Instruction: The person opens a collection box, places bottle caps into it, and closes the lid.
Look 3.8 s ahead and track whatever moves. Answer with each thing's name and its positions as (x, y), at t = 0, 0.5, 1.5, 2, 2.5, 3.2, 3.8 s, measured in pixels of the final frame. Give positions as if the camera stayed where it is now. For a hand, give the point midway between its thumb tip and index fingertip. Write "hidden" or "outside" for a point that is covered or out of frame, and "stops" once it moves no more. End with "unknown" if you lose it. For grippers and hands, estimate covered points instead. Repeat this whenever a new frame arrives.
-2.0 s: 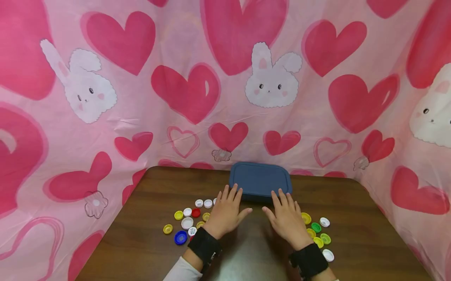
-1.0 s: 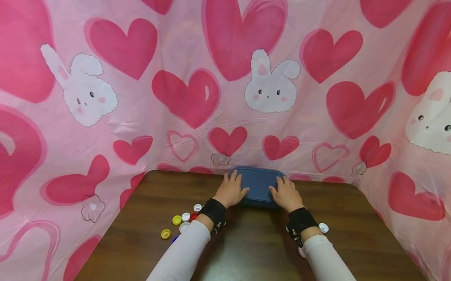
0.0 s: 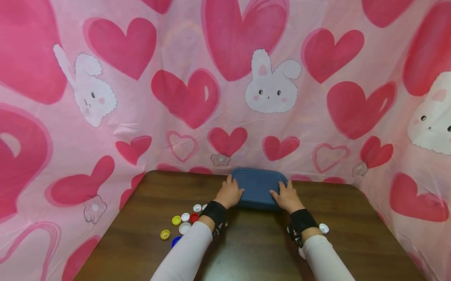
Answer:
dark blue plastic box: (259, 194) (256, 200) (255, 223) (255, 235) (255, 241) stops
dark blue box lid: (259, 187) (256, 193) (255, 217) (255, 229) (255, 237) stops
left hand: (236, 186) (231, 192) (225, 217) (224, 228) (223, 237) stops
right hand: (273, 188) (278, 195) (279, 219) (280, 231) (281, 240) stops

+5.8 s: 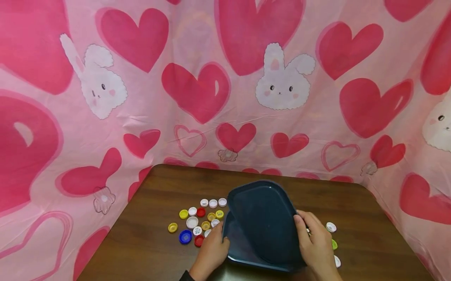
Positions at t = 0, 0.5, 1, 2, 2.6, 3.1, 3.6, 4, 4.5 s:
dark blue box lid: (266, 224) (304, 186) (315, 188) (323, 190) (320, 193) stops
right hand: (293, 216) (328, 184) (332, 192) (342, 199) (343, 198) (317, 206) (305, 221) (304, 225) (303, 227)

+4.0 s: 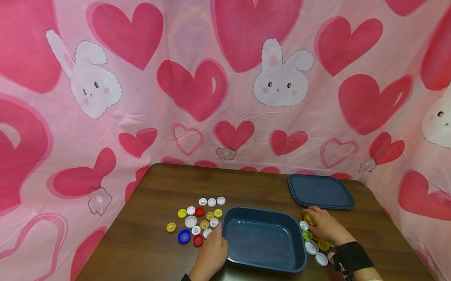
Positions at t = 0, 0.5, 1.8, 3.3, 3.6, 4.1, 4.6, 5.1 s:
large yellow bottle cap: (309, 219) (309, 220) (280, 232) stops
white bottle cap: (304, 225) (304, 225) (304, 225) (304, 225) (304, 225) (303, 224) (302, 221) (294, 223)
right hand: (303, 223) (302, 225) (275, 238) (277, 223) (297, 218) (296, 224) (297, 226) (289, 228)

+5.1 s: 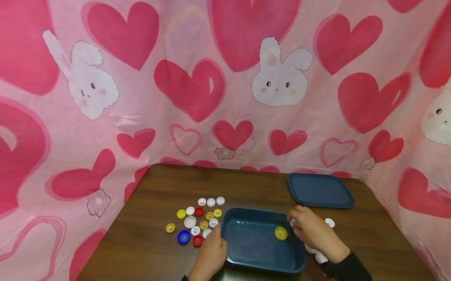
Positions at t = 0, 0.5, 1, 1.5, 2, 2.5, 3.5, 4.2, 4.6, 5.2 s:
white bottle cap: (294, 222) (283, 243) stops
white bottle cap: (330, 223) (330, 223) (330, 223) (330, 223) (330, 223) (330, 223) (330, 222) (294, 237) (288, 256) (284, 260)
right hand: (288, 228) (278, 250) (277, 252) (271, 246) (288, 231) (319, 225) (325, 226) (288, 245) (281, 266) (280, 263)

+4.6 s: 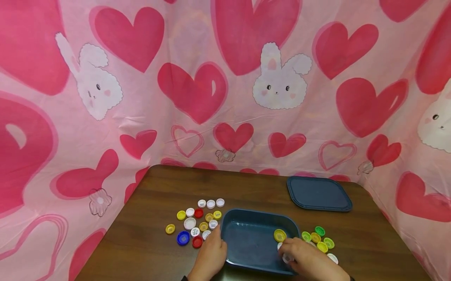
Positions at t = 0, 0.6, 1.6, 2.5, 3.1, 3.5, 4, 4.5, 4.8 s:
dark green bottle cap: (320, 231) (320, 231) (320, 231) (320, 231) (318, 231) (320, 231) (321, 230) (315, 225) (307, 224)
right hand: (281, 267) (279, 264) (305, 234) (314, 235) (315, 236) (316, 236) (318, 237) (310, 232) (301, 232)

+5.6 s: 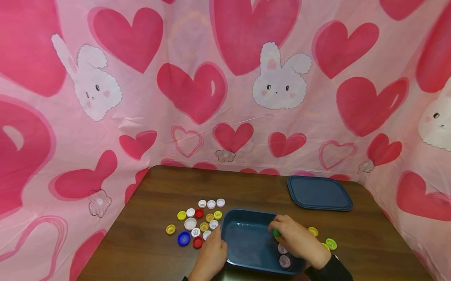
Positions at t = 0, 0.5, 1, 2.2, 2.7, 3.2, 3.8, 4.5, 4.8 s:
amber yellow bottle cap: (313, 232) (313, 232) (313, 232) (313, 232) (313, 231) (310, 226) (285, 236) (273, 251) (273, 251)
right hand: (271, 239) (266, 241) (265, 236) (307, 234) (310, 237) (304, 232) (281, 240) (269, 246) (269, 243)

